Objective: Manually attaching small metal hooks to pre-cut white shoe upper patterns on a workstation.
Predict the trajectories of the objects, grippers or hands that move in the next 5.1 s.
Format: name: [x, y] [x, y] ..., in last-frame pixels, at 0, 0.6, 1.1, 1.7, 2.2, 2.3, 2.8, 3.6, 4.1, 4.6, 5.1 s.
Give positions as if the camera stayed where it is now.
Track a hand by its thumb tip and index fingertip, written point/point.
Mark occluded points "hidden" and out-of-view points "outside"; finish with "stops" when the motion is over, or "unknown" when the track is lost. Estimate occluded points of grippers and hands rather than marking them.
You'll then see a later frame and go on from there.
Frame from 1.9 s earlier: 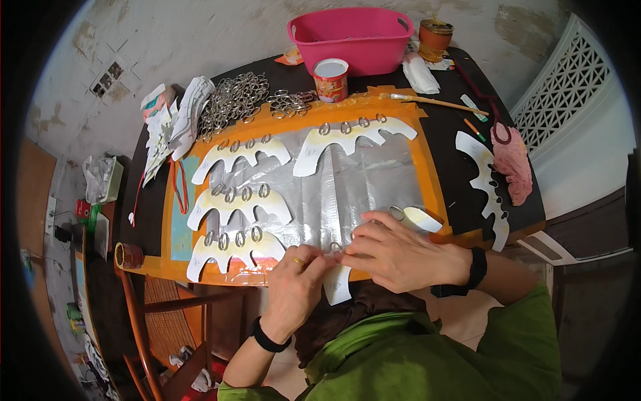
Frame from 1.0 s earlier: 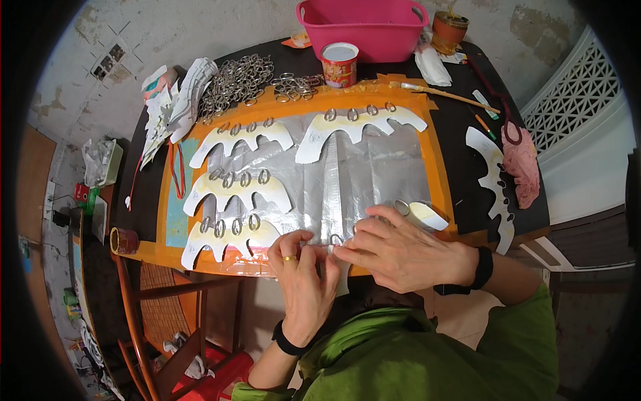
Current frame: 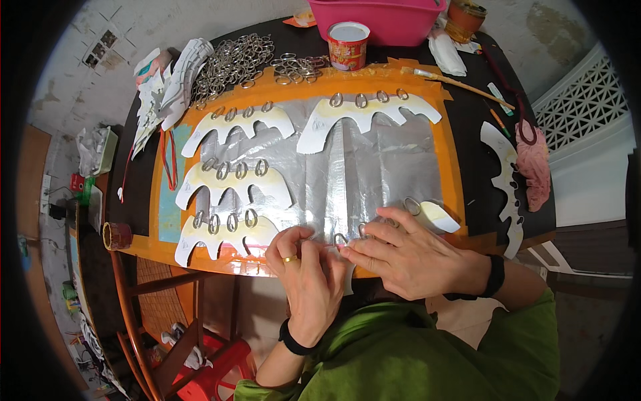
left hand: [330, 257]/[321, 254] [330, 260]/[323, 256] [334, 269]/[333, 257] [342, 260]/[339, 250] [339, 266]/[341, 257] [338, 269]/[340, 260] [344, 287]/[345, 263] [345, 286]/[348, 267] [345, 286]/[345, 267] [350, 288]/[347, 265] [332, 270]/[328, 246]
right hand: [379, 278]/[348, 250] [380, 278]/[350, 251] [376, 271]/[354, 252] [358, 265]/[356, 251] [359, 269]/[361, 261] [361, 271]/[362, 263] [369, 273]/[368, 261] [368, 278]/[364, 264] [365, 278]/[365, 267] [364, 276]/[360, 262] [399, 239]/[389, 207]

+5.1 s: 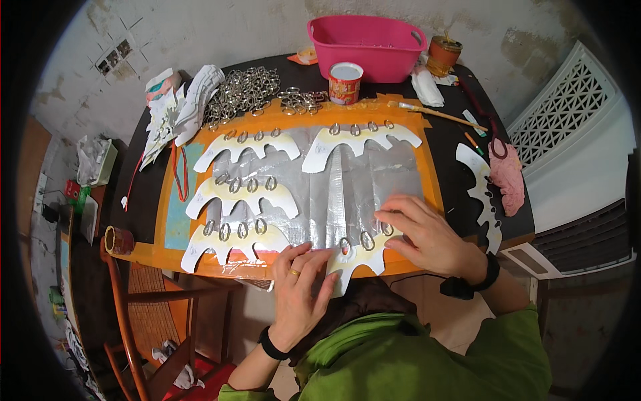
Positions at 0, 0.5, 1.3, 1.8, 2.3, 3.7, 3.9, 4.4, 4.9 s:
white shoe upper piece with metal hooks: [375, 252] [365, 247] [338, 248] [329, 253] [332, 256] [355, 249] [362, 246] stops
left hand: [331, 276]/[328, 252] [319, 260]/[322, 244] [287, 269]/[306, 246] [339, 262]/[321, 255] [335, 260]/[317, 250] [352, 266]/[322, 238] [335, 260]/[287, 233] [360, 250]/[354, 218] [356, 250]/[358, 238]
right hand: [390, 246]/[380, 218] [365, 246]/[359, 233] [343, 239]/[333, 233] [342, 254]/[336, 244] [341, 249]/[333, 244] [362, 243]/[362, 239] [363, 239]/[364, 233] [364, 241]/[369, 236] [369, 248]/[373, 243]

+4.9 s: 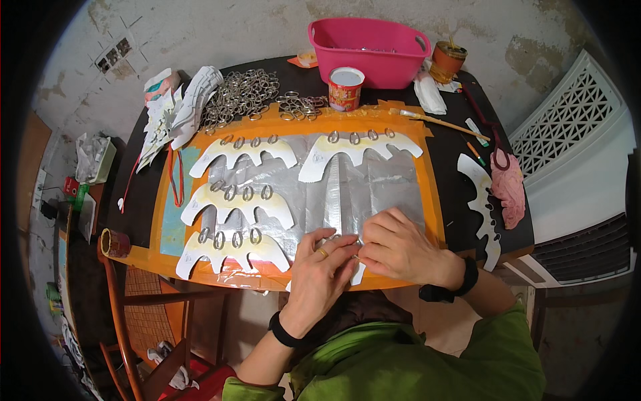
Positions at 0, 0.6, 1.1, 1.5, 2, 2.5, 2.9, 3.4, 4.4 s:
left hand: [352, 262]/[355, 250] [353, 260]/[350, 255] [354, 261]/[350, 258] [356, 261]/[349, 262] [357, 264]/[350, 262] [354, 267]/[350, 263] [350, 269]/[352, 261] [233, 382]/[304, 333] [362, 315]/[364, 275]
right hand: [365, 260]/[370, 255] [369, 258]/[364, 253] [374, 270]/[380, 272] [375, 275]/[377, 276] [377, 276]/[379, 277] [378, 271]/[371, 261] [378, 270]/[364, 258] stops

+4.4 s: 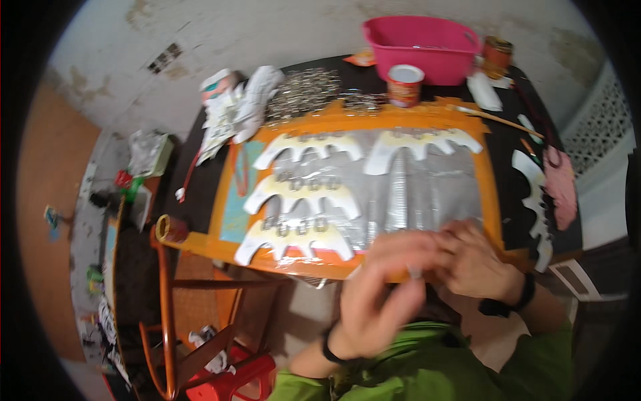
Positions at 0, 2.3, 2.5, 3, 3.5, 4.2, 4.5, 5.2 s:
left hand: [421, 300]/[427, 259] [403, 256]/[398, 251] [404, 258]/[398, 253] [402, 263]/[397, 256] [401, 262]/[394, 258] [402, 255]/[397, 249] [396, 257]/[397, 249] [398, 263]/[405, 254]
right hand: [437, 267]/[422, 251] [432, 281]/[422, 262] [434, 281]/[421, 263] [432, 281]/[426, 266] [436, 284]/[416, 256] [434, 286]/[419, 262] [435, 284]/[421, 263] [435, 287]/[414, 259]

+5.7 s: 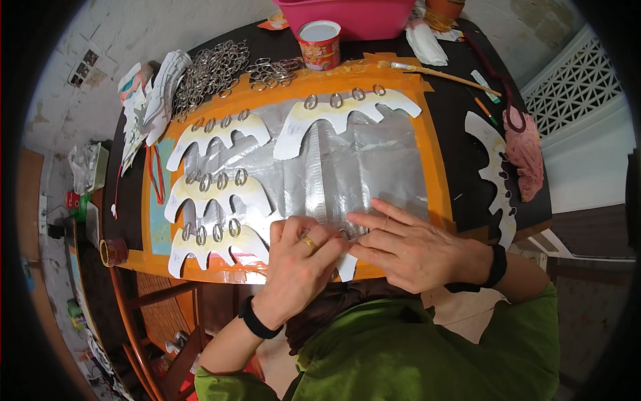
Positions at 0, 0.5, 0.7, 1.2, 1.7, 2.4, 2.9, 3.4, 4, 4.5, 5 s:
white shoe upper piece with metal hooks: [350, 256] [350, 256] [352, 256] [355, 255] [355, 257] [355, 259] [355, 260] [357, 258] [354, 248] [345, 255] [339, 294]
left hand: [332, 258]/[344, 245] [321, 284]/[338, 257] [323, 281]/[340, 256] [331, 280]/[344, 255] [338, 285]/[347, 261] [331, 278]/[342, 267] [329, 277]/[342, 267] [340, 284]/[346, 263] [304, 266]/[287, 236] [309, 266]/[289, 235] [333, 305]/[318, 246]
right hand: [385, 273]/[352, 251] [384, 269]/[357, 251] [382, 266]/[362, 252] [380, 267]/[373, 253] [366, 266]/[371, 260] [365, 274]/[361, 263] [364, 270]/[368, 268] [366, 267]/[374, 264] [363, 247]/[356, 217] [355, 257]/[357, 241] [348, 297]/[341, 285]

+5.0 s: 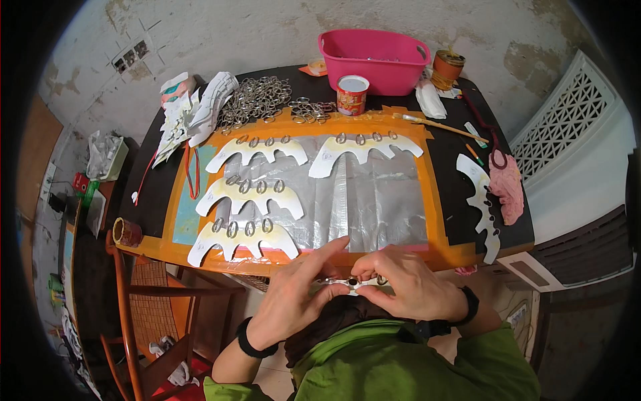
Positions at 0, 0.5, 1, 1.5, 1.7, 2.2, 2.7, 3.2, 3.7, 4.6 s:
white shoe upper piece with metal hooks: [354, 286] [356, 302] [355, 279] [348, 277] [347, 278] [378, 233] [375, 227] stops
small white and green packet: [476, 134] [476, 134] [476, 134] [476, 134] [476, 134] [476, 134] [476, 134] [476, 134] [476, 135] [448, 158]
left hand: [348, 295]/[342, 240] [349, 300]/[344, 266] [274, 261]/[270, 220] [345, 281]/[346, 262] [337, 284]/[347, 270] [375, 256]/[382, 237] [345, 256]/[341, 227] [338, 251]/[338, 225] [330, 248]/[340, 231] [287, 234]/[331, 230]
right hand: [361, 289]/[359, 272] [366, 303]/[361, 283] [366, 281]/[366, 252] [356, 285]/[357, 263] [365, 286]/[355, 278] [395, 238]/[392, 217] [400, 208]/[398, 193] [478, 141]/[483, 131] [472, 141]/[478, 139] [457, 154]/[454, 140]

